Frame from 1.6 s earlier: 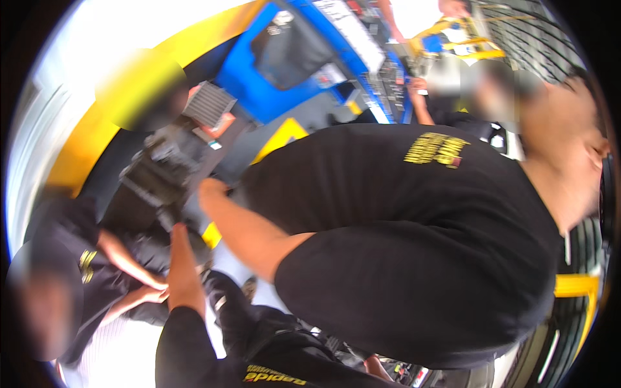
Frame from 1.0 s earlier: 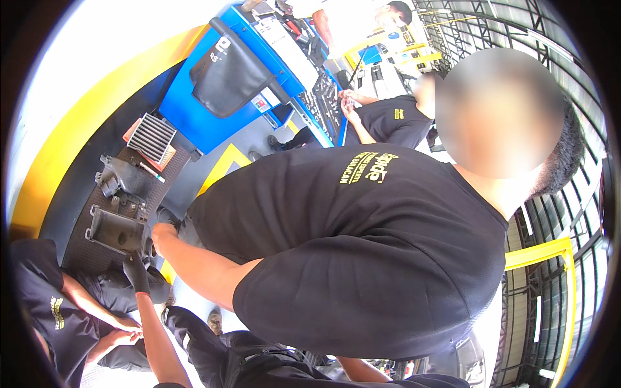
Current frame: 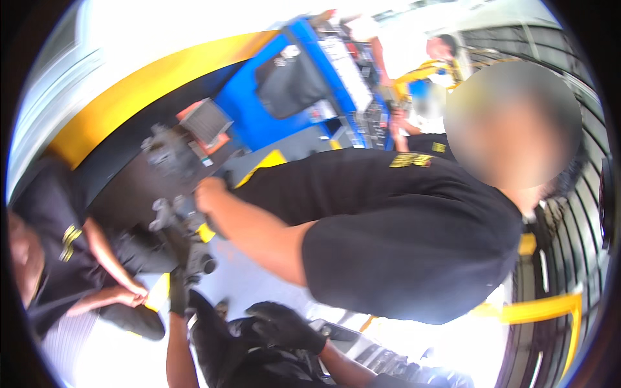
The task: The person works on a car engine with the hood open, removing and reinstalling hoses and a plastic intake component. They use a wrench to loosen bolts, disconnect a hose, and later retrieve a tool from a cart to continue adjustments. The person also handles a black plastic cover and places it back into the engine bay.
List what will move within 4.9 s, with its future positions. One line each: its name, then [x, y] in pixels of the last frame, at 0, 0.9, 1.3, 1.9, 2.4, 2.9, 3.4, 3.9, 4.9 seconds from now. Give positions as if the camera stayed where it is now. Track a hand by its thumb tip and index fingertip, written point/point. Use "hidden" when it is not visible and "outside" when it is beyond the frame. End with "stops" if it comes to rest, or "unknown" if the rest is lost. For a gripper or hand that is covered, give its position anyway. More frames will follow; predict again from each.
black plastic air filter housing: [182, 240] [213, 302] [269, 326] [285, 356] [312, 362] [280, 341] [256, 319] [266, 344] [300, 377]
left hand: [181, 269]/[187, 267] [216, 345]/[212, 343] [264, 377]/[254, 365] outside outside/[296, 381] [296, 382]/[258, 358] [258, 361]/[241, 336] outside/[221, 361] outside
right hand: [258, 326]/[251, 311] [261, 324]/[251, 301] [313, 342]/[300, 330] [323, 359]/[316, 349] [326, 358]/[316, 352] [303, 355]/[293, 345] [288, 341]/[282, 322] [315, 369]/[309, 347] outside/[339, 377]

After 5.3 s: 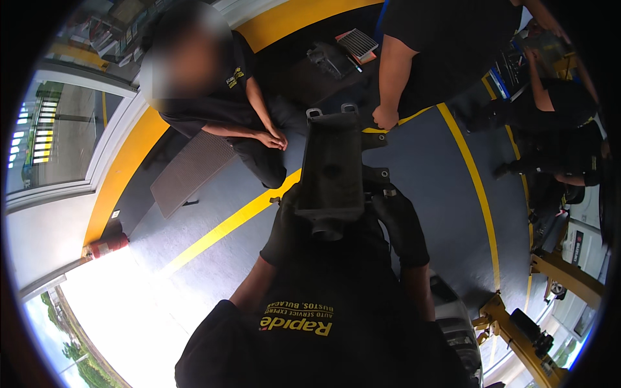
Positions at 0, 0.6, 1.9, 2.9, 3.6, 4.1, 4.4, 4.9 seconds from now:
black plastic air filter housing: [332, 170] [322, 138] [449, 261] [451, 241] [460, 233] [459, 254] [442, 274] [400, 338]
left hand: [295, 189]/[318, 181] [284, 170]/[297, 146] [379, 322]/[429, 275] [433, 226]/[436, 208] [410, 241]/[430, 215] [414, 254]/[428, 221] [401, 251]/[417, 233] [378, 277]/[391, 306]
right hand: [374, 200]/[370, 184] [362, 172]/[372, 143] [424, 257]/[427, 238] [436, 261]/[436, 263] [460, 272]/[458, 258] [453, 293]/[453, 278] [428, 322]/[434, 307] [359, 365]/[379, 360]

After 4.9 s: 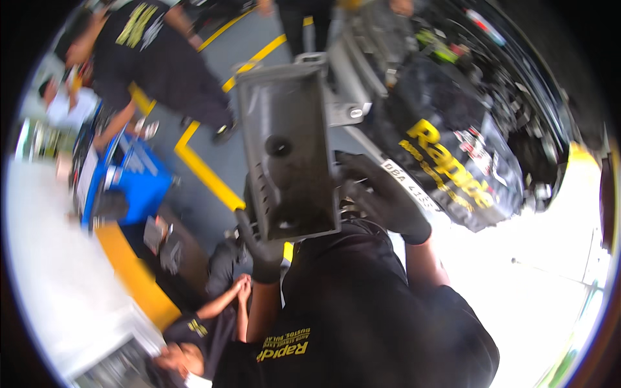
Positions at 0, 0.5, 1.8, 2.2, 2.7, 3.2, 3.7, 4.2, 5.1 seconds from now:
black plastic air filter housing: [289, 152] [447, 137] [485, 62] [492, 59] [491, 56] [489, 57] [482, 58] stops
left hand: [231, 215]/[253, 188] [394, 154]/[394, 145] [470, 45]/[473, 52] [479, 44]/[482, 52] [476, 42]/[478, 48] [477, 46]/[475, 48] [467, 43]/[464, 47] [462, 48]/[459, 52] [465, 53]/[470, 46]
right hand: [345, 188]/[341, 156] [470, 169]/[473, 149] [494, 72]/[497, 63] [498, 62]/[503, 54] [496, 59]/[500, 52] [496, 59]/[499, 52] [484, 61]/[491, 55] [481, 67]/[489, 62] [483, 69]/[491, 64]

